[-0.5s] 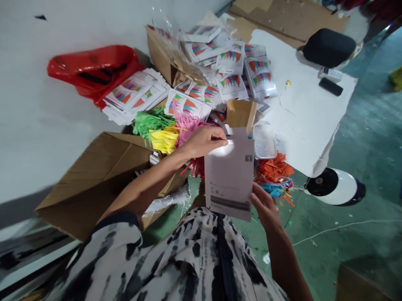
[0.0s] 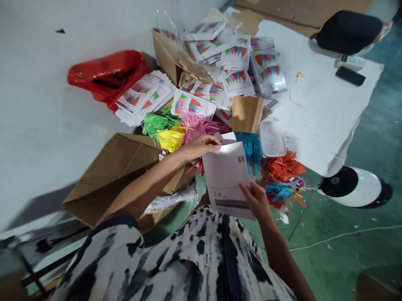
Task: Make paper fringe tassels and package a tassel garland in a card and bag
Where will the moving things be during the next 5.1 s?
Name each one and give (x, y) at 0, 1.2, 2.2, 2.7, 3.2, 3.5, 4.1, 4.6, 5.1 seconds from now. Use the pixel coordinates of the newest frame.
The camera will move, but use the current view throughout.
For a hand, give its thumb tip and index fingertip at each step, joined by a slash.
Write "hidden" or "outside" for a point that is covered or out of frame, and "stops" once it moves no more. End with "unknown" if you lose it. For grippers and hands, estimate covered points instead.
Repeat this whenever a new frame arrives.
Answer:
white printed garland card package: (229, 177) (234, 188) (242, 194) (240, 194) (238, 194) (235, 192) (242, 185) (246, 178) (247, 179)
left hand: (223, 148)/(222, 149) (225, 160)/(218, 159) (230, 173)/(227, 163) (227, 174)/(224, 170) (222, 175)/(224, 174) (218, 175)/(219, 175) (225, 170)/(222, 166) (231, 165)/(223, 165) (232, 169)/(221, 171)
right hand: (240, 185)/(239, 190) (252, 184)/(241, 180) (259, 180)/(255, 177) (260, 182)/(258, 175) (259, 179)/(257, 174) (257, 176)/(253, 172) (267, 178)/(271, 173) (267, 180)/(272, 171) (268, 179)/(268, 177)

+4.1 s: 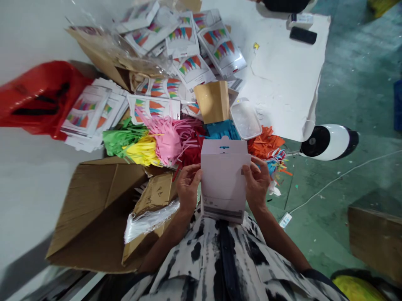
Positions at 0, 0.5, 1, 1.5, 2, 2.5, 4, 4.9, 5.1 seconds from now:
white printed garland card package: (224, 181) (226, 172) (227, 173) (226, 177) (228, 178) (229, 179) (231, 186) (227, 184) (227, 185)
left hand: (202, 171)/(199, 167) (207, 164)/(201, 166) (208, 168)/(200, 172) (207, 169)/(200, 173) (206, 167)/(199, 170) (206, 166)/(199, 170) (210, 169)/(199, 171) stops
right hand: (244, 166)/(248, 158) (246, 168)/(249, 156) (246, 166)/(246, 163) (245, 166)/(246, 167) (250, 166)/(249, 161) (250, 167)/(251, 156) (253, 171)/(255, 168) (252, 170)/(249, 167) (251, 167)/(249, 167)

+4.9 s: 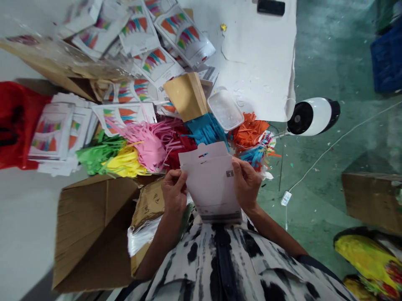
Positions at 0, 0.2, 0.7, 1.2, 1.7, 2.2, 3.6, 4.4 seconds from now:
white printed garland card package: (211, 182) (211, 183) (209, 182) (209, 180) (209, 179) (214, 183) (215, 191) (225, 193)
left hand: (188, 173)/(181, 178) (188, 173)/(181, 178) (187, 173)/(179, 178) (188, 172)/(180, 178) (187, 169)/(179, 175) (190, 168)/(182, 166) (201, 166)/(198, 166) (220, 158)/(221, 157)
right hand: (232, 164)/(230, 160) (232, 160)/(230, 161) (229, 162)/(230, 161) (230, 158)/(232, 164) (231, 157)/(232, 160) (234, 157)/(240, 151) (229, 166)/(227, 160) (229, 172)/(229, 163)

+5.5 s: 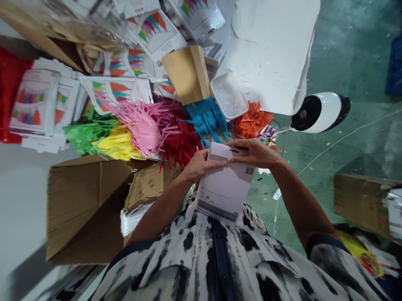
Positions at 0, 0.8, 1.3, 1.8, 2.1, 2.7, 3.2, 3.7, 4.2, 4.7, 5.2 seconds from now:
white printed garland card package: (225, 182) (223, 183) (224, 184) (224, 184) (225, 185) (225, 186) (219, 159) (218, 151) (219, 155) stops
brown sticker backing sheet: (186, 74) (186, 74) (186, 74) (186, 74) (186, 74) (186, 74) (186, 74) (186, 79) (183, 72) (205, 68) (239, 94)
left hand: (228, 164)/(224, 156) (219, 149)/(221, 159) (227, 163)/(222, 159) (231, 169)/(227, 161) (239, 170)/(233, 161) (235, 154)/(232, 157) (203, 133)/(209, 138) (179, 93)/(171, 90) (181, 78)/(178, 85) (214, 66)/(214, 72) (254, 64)/(237, 94)
right hand: (230, 162)/(224, 147) (229, 163)/(222, 146) (230, 158)/(223, 147) (233, 158)/(226, 148) (240, 161)/(233, 147) (238, 156)/(235, 155) (227, 130)/(227, 125) (227, 120)/(231, 116) (195, 108)/(199, 107) (237, 91)/(231, 101) (278, 109)/(260, 128)

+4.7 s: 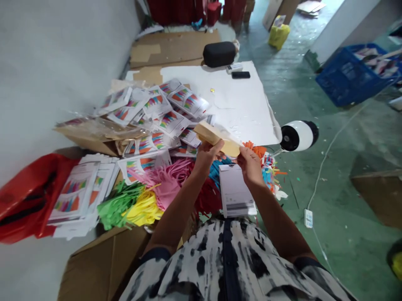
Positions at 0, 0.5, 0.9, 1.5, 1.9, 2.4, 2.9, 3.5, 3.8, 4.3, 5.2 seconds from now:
white printed garland card package: (236, 190) (236, 190) (236, 190) (236, 190) (236, 190) (237, 189) (236, 190) (237, 192) (237, 191) (235, 190) (244, 185)
brown sticker backing sheet: (217, 140) (244, 150) (239, 152) (223, 158) (193, 161) (207, 161) (207, 161) (207, 160) (207, 160) (198, 159) (199, 165)
left hand: (226, 140)/(223, 140) (251, 138)/(244, 151) (252, 152)/(249, 159) (239, 159)/(234, 174) (198, 160)/(202, 164) (210, 165)/(215, 163) (209, 164)/(214, 163) (210, 164)/(214, 163) (210, 164)/(215, 163) (211, 169)/(213, 166) (239, 179)/(235, 179)
right hand: (241, 147)/(238, 152) (273, 154)/(267, 166) (269, 162)/(270, 154) (242, 170)/(238, 167) (250, 165)/(250, 165) (236, 170)/(237, 171) (234, 169)/(234, 170) (234, 169)/(234, 166) (236, 170)/(231, 170) (257, 205)/(243, 199) (259, 183)/(254, 177)

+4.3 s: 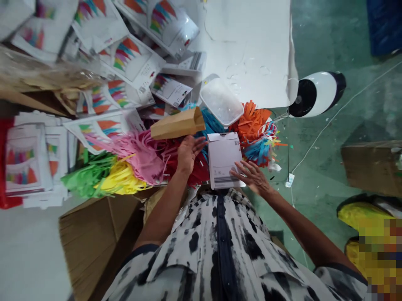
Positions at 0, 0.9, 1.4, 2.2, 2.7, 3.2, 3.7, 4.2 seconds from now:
white printed garland card package: (225, 161) (235, 165) (231, 165) (228, 175) (228, 155) (221, 153) (222, 150) (228, 149)
brown sticker backing sheet: (178, 125) (180, 133) stops
multicolored tassel garland bundle: (262, 146) (262, 146) (262, 146) (265, 150) (287, 132) (265, 161) (254, 163) (266, 168)
left hand: (193, 140)/(198, 135) (227, 159)/(223, 157) (219, 152)/(218, 148) (247, 160)/(240, 158) (250, 151)/(253, 150) (252, 169)/(247, 164) (251, 171)/(245, 170) (255, 174)/(253, 177)
right hand: (245, 178)/(232, 173) (254, 166)/(249, 154) (250, 172)/(248, 159) (274, 155)/(267, 143) (291, 148)/(294, 141) (273, 170)/(267, 166) (256, 178)/(251, 175) (254, 177)/(247, 174)

